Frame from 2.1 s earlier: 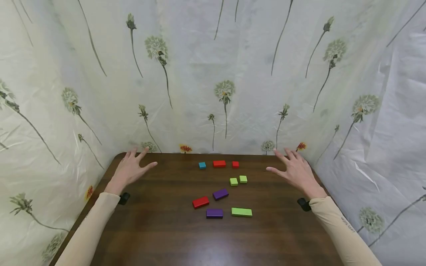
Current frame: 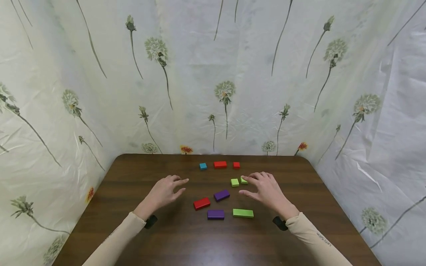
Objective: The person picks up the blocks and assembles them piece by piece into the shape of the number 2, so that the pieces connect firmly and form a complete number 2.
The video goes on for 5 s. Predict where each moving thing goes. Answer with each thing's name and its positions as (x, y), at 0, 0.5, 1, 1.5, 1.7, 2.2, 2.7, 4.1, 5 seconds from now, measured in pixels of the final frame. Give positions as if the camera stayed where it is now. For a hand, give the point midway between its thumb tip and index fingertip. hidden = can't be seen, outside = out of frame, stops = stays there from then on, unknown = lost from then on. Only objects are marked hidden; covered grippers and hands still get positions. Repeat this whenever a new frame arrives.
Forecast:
purple rectangular block: (216, 214) (216, 214) (216, 214) (216, 214) (216, 214) (216, 214) (214, 216) (215, 223) (217, 224)
left hand: (196, 183) (205, 198) (214, 206) (217, 208) (218, 209) (218, 211) (217, 213) (215, 222) (223, 223)
right hand: (248, 184) (240, 195) (234, 203) (232, 207) (231, 209) (230, 212) (228, 213) (228, 221) (228, 220)

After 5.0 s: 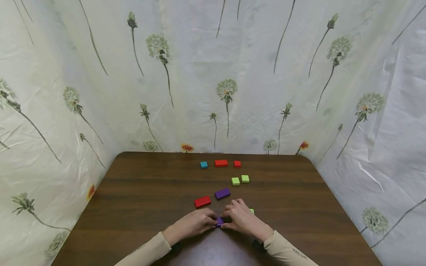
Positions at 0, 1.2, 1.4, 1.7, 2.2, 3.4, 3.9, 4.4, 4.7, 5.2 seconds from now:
long lime green block: (251, 211) (251, 211) (251, 211) (251, 211) (251, 211) (245, 213) (245, 213) (246, 215) (245, 217) (243, 219)
right hand: (229, 219) (253, 190) (257, 190) (262, 190) (261, 198) (253, 210) (253, 209) (254, 211) (254, 214) (253, 216)

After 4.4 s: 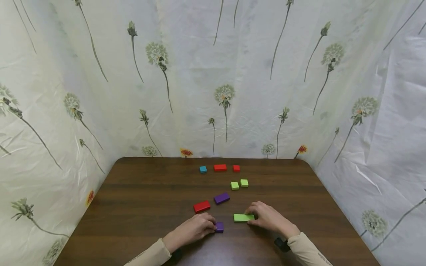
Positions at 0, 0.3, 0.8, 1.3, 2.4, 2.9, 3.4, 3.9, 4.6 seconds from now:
long lime green block: (244, 218) (243, 221) (242, 222) (241, 224) (235, 226) stops
right hand: (254, 215) (253, 218) (252, 220) (251, 221) (246, 223) (243, 224) (243, 224) (239, 222) (235, 221)

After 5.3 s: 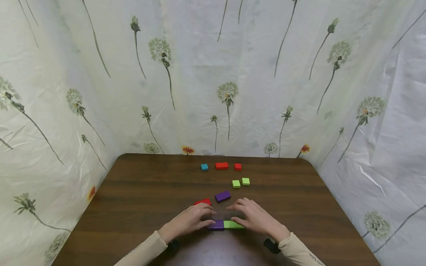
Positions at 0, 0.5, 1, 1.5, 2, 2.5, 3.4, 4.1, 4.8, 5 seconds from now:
red rectangular block: (204, 202) (204, 202) (204, 202) (204, 202) (204, 202) (204, 202) (203, 204) (211, 208) (212, 212) (212, 212)
left hand: (223, 216) (216, 207) (210, 200) (204, 191) (205, 191) (208, 194) (208, 202) (217, 206) (220, 209) (220, 209)
right hand: (237, 212) (237, 204) (232, 197) (227, 191) (222, 188) (216, 192) (217, 199) (223, 202) (224, 204) unknown

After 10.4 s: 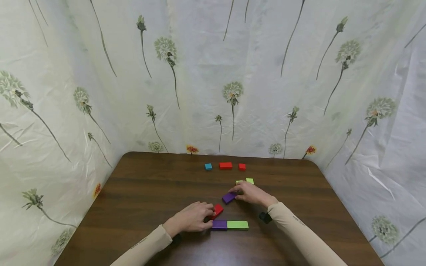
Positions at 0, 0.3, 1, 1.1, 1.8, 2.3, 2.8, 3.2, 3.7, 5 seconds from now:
right hand: (239, 193) (240, 194) (238, 195) (238, 195) (236, 196) (236, 198) (235, 197) (235, 197) (235, 197) (245, 186)

